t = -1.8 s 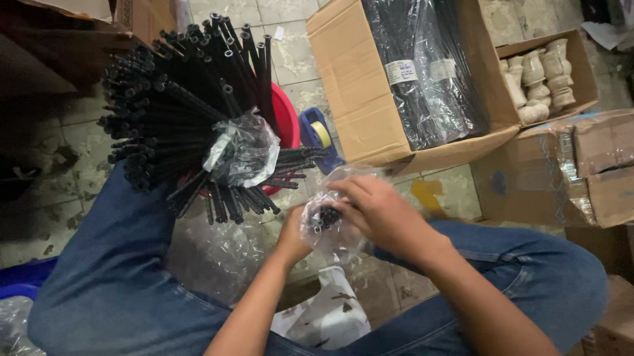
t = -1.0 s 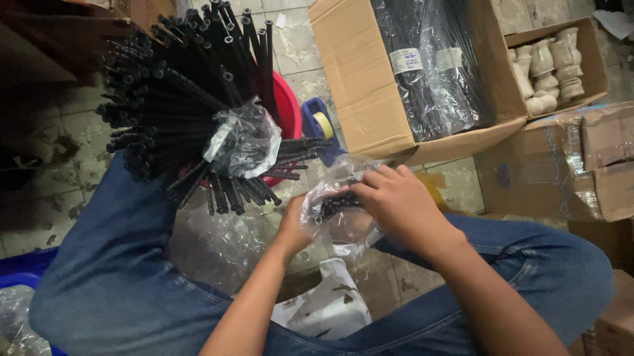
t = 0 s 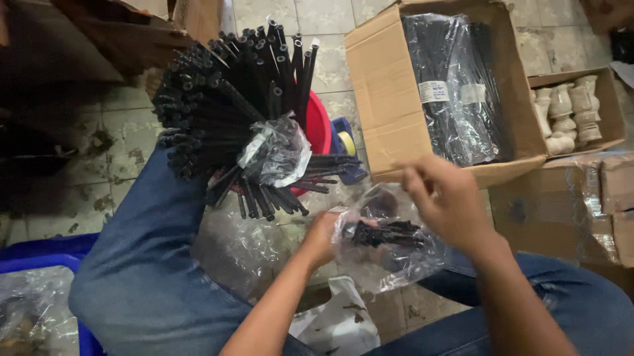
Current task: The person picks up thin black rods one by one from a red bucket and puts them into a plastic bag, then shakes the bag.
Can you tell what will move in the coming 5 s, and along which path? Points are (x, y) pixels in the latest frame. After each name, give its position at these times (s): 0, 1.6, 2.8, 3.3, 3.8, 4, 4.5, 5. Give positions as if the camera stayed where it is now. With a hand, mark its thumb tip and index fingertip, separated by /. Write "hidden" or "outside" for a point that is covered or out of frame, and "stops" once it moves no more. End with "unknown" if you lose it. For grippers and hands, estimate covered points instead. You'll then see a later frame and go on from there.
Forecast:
small bunch of thin black rods: hidden (323, 141) hidden hidden (529, 264) (510, 253) (439, 231) (459, 235)
left hand: (369, 239)/(373, 229) (347, 229)/(348, 234) (358, 250)/(368, 225) (360, 238)/(371, 221) (368, 246)/(369, 207) (367, 247)/(369, 204) (367, 240)/(373, 221) (375, 246)/(375, 215)
right hand: (402, 176)/(394, 176) (335, 135)/(322, 122) unknown

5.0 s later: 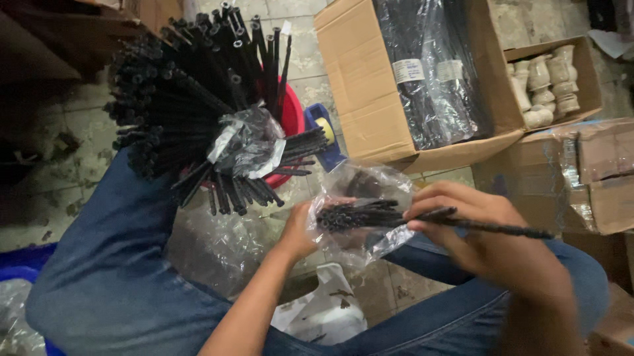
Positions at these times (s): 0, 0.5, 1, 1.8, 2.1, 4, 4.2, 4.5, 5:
clear plastic bag of black rods: (357, 214) (357, 214) (348, 213) (360, 230) (360, 229) (362, 226) stops
small bunch of thin black rods: (431, 220) (373, 210) hidden hidden hidden hidden hidden hidden hidden
small bunch of thin black rods: hidden hidden hidden (298, 140) (297, 131) hidden hidden hidden (492, 231)
left hand: (354, 234)/(353, 203) (347, 232)/(348, 208) (345, 228)/(344, 212) (343, 248)/(347, 217) (344, 249)/(343, 216) (342, 240)/(342, 217) (341, 240)/(342, 218) (340, 240)/(343, 219) (342, 242)/(351, 214)
right hand: (407, 230)/(403, 220) (370, 230)/(362, 199) (329, 224)/(331, 181) (325, 161)/(292, 131) (311, 124)/(312, 113) unknown

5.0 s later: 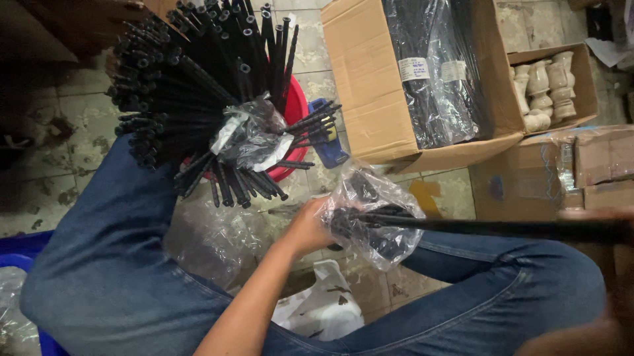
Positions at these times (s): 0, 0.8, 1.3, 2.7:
clear plastic bag of black rods: (371, 220) (376, 214) (376, 202) (360, 219)
small bunch of thin black rods: (500, 228) (470, 219) (429, 209) hidden
right hand: (599, 220)/(562, 218) (517, 220)/(508, 211) (456, 217)/(448, 202) (327, 138)/(307, 102)

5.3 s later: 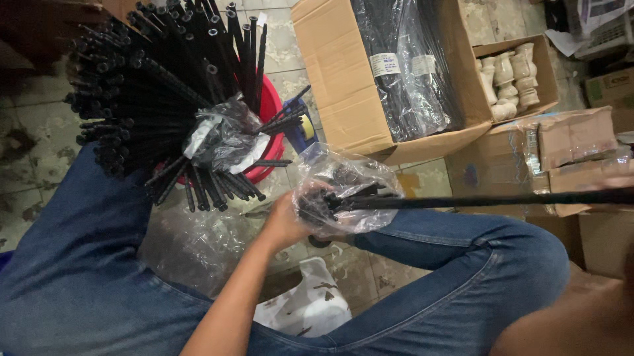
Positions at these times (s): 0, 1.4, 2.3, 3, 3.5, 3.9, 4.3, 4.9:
clear plastic bag of black rods: (345, 196) (308, 208) (314, 210) (318, 194) (316, 192) (324, 186) (319, 200) (325, 205)
left hand: (331, 228)/(330, 187) (317, 221)/(311, 186) (306, 226)/(305, 194) (299, 226)/(285, 203) (275, 217)/(275, 212) (286, 226)/(286, 214) (307, 227)/(296, 215) (317, 241)/(307, 212)
right hand: (603, 197)/(589, 185) (353, 220)/(343, 213) (344, 226)/(329, 192) (334, 222)/(331, 205) (342, 223)/(329, 187) (350, 204)/(347, 179) (343, 228)/(334, 183) (349, 227)/(339, 212)

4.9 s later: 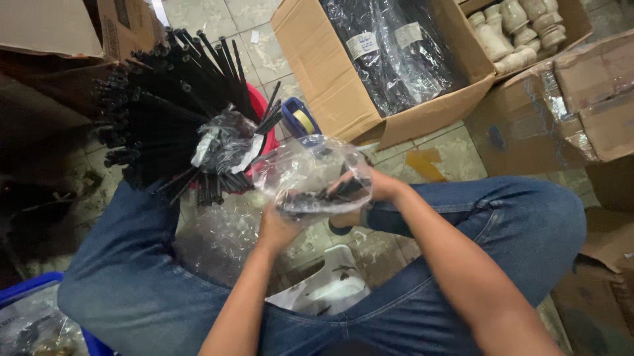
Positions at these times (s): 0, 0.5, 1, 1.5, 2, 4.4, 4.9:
clear plastic bag of black rods: (315, 186) (300, 180) (307, 182) (329, 186) (379, 218) (388, 197) (379, 204)
small bunch of thin black rods: hidden hidden hidden hidden hidden (464, 109) (507, 185)
left hand: (314, 220)/(302, 195) (310, 216)/(303, 193) (299, 221)/(299, 201) (314, 232)/(321, 197) (369, 281)/(373, 229) (370, 238)/(382, 230) (384, 242)/(393, 202)
right hand: (340, 202)/(329, 190) (322, 196)/(309, 170) (333, 189)/(323, 170) (351, 192)/(350, 162) (411, 192)/(404, 181) (619, 79)/(581, 86) unknown

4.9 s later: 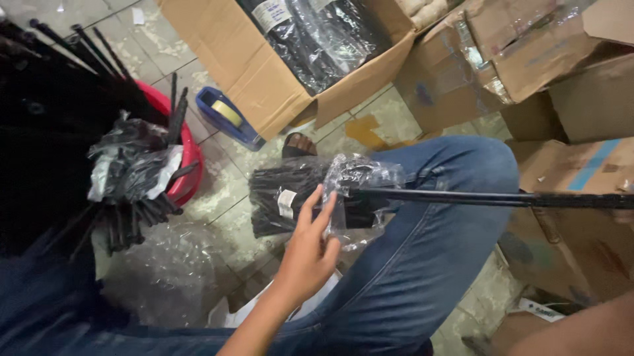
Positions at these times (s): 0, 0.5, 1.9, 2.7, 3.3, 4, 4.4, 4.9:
clear plastic bag of black rods: (322, 198) (303, 207) (285, 209) (276, 212) (267, 209) (272, 208) (274, 202) (253, 202)
small bunch of thin black rods: (445, 158) (480, 202) (411, 175) (420, 179) (395, 175) (378, 184) (305, 198) hidden
left hand: (335, 237)/(336, 191) (330, 239)/(323, 190) (322, 224)/(322, 197) (310, 222)/(317, 196) (294, 218)/(302, 192) (272, 210)/(281, 184) (260, 210)/(269, 182) (160, 250)/(198, 213)

